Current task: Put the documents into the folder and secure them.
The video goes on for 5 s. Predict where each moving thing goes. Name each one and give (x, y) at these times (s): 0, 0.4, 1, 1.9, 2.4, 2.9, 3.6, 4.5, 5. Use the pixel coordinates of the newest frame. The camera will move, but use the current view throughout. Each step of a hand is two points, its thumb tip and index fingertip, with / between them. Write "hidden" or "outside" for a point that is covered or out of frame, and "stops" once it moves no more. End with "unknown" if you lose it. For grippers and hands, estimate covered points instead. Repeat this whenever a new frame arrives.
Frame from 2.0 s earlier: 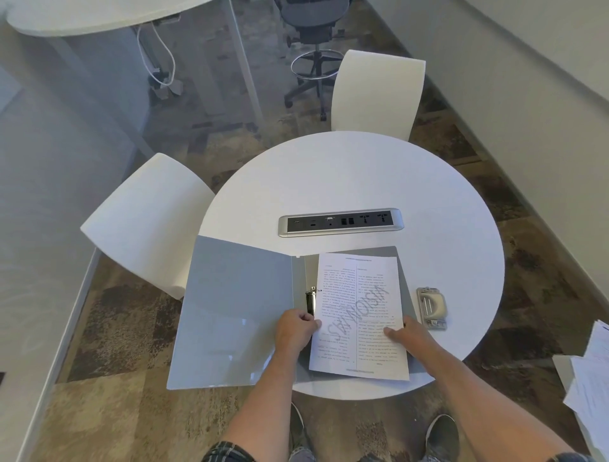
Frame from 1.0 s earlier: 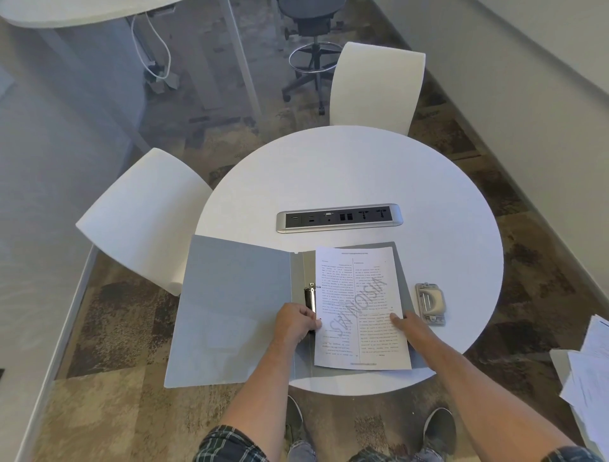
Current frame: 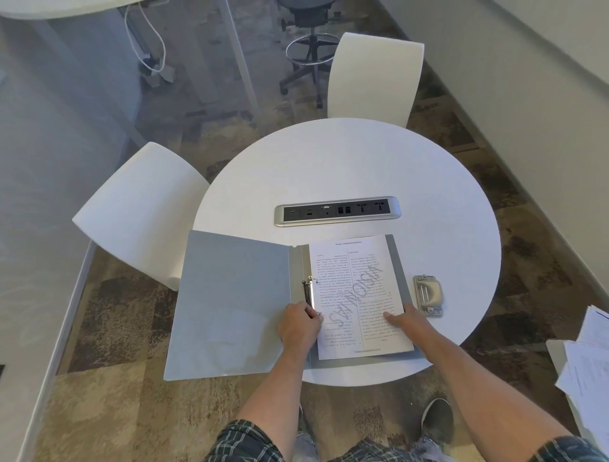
printed paper documents: (357, 296) (358, 297) (356, 294) (358, 295) (358, 295) (358, 295) (354, 295) (320, 289) (294, 298)
left hand: (320, 315)/(315, 318) (329, 309)/(312, 308) (328, 306)/(308, 313) (326, 315)/(311, 319) (323, 313)/(312, 314) (326, 312)/(311, 317) (324, 312)/(310, 320) (330, 282)/(318, 279) (268, 289)/(274, 284)
right hand: (383, 315)/(390, 311) (383, 327)/(392, 312) (370, 325)/(369, 297) (378, 333)/(367, 298) (380, 329)/(367, 298) (383, 326)/(397, 305) (392, 329)/(404, 312) (325, 324)/(318, 311) (314, 330)/(317, 304)

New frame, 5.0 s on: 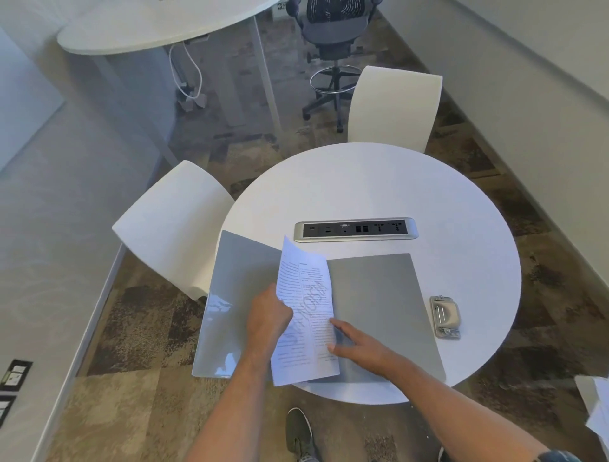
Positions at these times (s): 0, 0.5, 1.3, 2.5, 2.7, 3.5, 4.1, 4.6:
printed paper documents: (305, 312) (292, 310) (287, 315) (353, 315) (364, 312) stops
gray ring binder folder: (318, 313) (318, 313) (318, 313) (318, 313) (318, 313) (318, 313) (304, 317) (306, 316)
left hand: (281, 302)/(287, 297) (261, 300)/(262, 286) (260, 311)/(254, 294) (346, 308)/(341, 295) (328, 325)/(326, 313) (327, 328)/(328, 324) (317, 320)/(313, 321) (319, 326)/(317, 326)
right hand: (324, 344)/(328, 319) (318, 359)/(327, 320) (324, 366)/(319, 333) (367, 321)/(364, 314) (386, 317)/(388, 315) (356, 361)/(351, 321) stops

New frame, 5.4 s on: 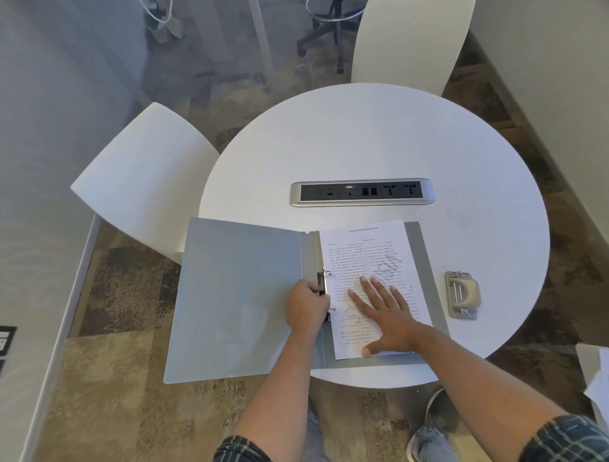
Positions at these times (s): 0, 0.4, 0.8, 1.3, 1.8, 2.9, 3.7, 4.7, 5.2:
left hand: (324, 299)/(319, 292) (315, 304)/(311, 299) (332, 299)/(325, 298) (337, 316)/(333, 299) (325, 315)/(325, 319) (327, 359)/(322, 323) (337, 358)/(325, 318) (339, 362)/(326, 313) (337, 364)/(323, 316)
right hand: (360, 353)/(353, 290) (349, 354)/(344, 292) (357, 354)/(351, 292) (356, 358)/(350, 297) (355, 354)/(329, 302) (327, 322)/(330, 282) (332, 312)/(338, 279) (334, 314)/(332, 283) (330, 316)/(329, 286)

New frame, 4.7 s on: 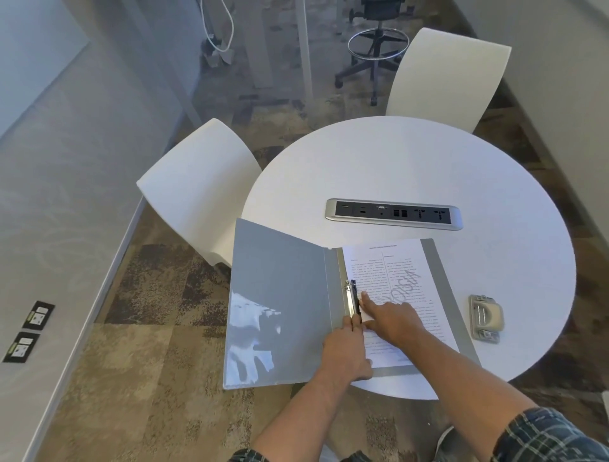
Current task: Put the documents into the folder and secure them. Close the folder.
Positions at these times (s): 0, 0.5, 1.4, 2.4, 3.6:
gray ring binder folder: (339, 307) (336, 308) (336, 306) (373, 302) (391, 311)
left hand: (368, 364)/(357, 316) (366, 366)/(353, 318) (359, 353)/(346, 314) (387, 303)/(375, 273) (362, 327)/(358, 290)
right hand: (364, 318)/(364, 289) (360, 320)/(361, 291) (357, 328)/(358, 283) (399, 252)/(383, 280) (423, 325)/(427, 296)

